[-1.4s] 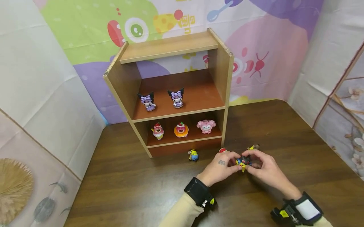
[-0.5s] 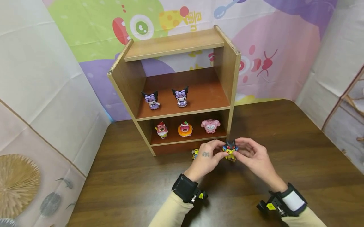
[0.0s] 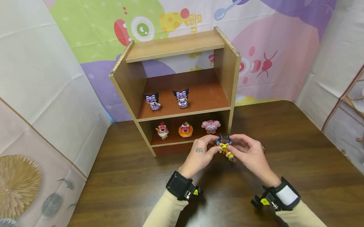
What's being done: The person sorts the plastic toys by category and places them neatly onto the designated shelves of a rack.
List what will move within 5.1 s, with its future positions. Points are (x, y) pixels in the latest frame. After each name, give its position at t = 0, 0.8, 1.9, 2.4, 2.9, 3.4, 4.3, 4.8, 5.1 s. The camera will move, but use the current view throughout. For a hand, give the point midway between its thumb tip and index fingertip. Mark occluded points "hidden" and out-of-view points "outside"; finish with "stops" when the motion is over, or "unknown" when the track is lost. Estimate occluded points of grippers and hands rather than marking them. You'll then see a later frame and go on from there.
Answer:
yellow Pikachu figure with dark dragon hood: (224, 143) (217, 137) (215, 124) (214, 116) (211, 111) (210, 106) (211, 99) (212, 97) (211, 96)
left hand: (218, 142) (213, 137) (210, 126) (209, 118) (206, 111) (205, 106) (206, 99) (206, 97) (205, 96)
right hand: (225, 142) (220, 136) (217, 124) (216, 115) (213, 110) (212, 105) (212, 97) stops

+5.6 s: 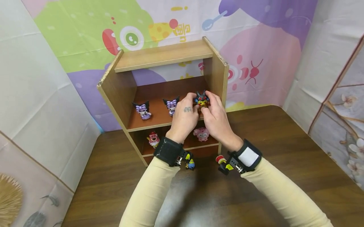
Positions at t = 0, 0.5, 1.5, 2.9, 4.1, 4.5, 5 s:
left hand: (195, 101) (195, 100) (199, 134) (212, 163) (213, 163) (212, 163) (210, 162)
right hand: (201, 99) (200, 98) (210, 130) (217, 158) (216, 162) (214, 161) (212, 163)

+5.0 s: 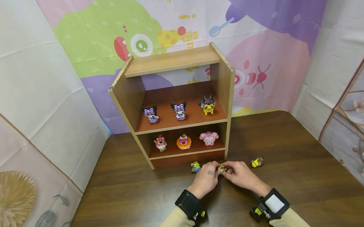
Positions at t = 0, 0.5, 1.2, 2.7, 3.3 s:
king Minion figure with crown and red cape: (222, 169) (219, 165) (210, 156) (181, 102) (173, 82)
left hand: (216, 167) (215, 162) (206, 156) (179, 107) (172, 84)
right hand: (218, 167) (216, 164) (207, 156) (180, 106) (173, 83)

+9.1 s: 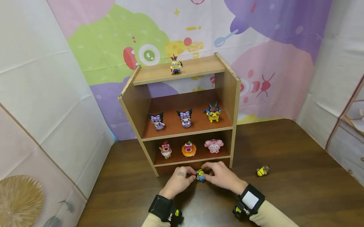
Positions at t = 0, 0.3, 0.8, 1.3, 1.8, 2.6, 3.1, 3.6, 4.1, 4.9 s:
yellow Minion figure in blue overalls: (201, 175) (201, 175) (201, 175) (200, 171) (200, 169) (196, 163) (196, 156) (192, 149) (186, 138) (178, 118)
left hand: (194, 173) (195, 174) (195, 173) (196, 168) (197, 167) (194, 161) (193, 155) (189, 149) (184, 139) (175, 120)
right hand: (199, 169) (197, 172) (197, 171) (199, 166) (198, 167) (196, 160) (195, 154) (191, 148) (186, 137) (178, 119)

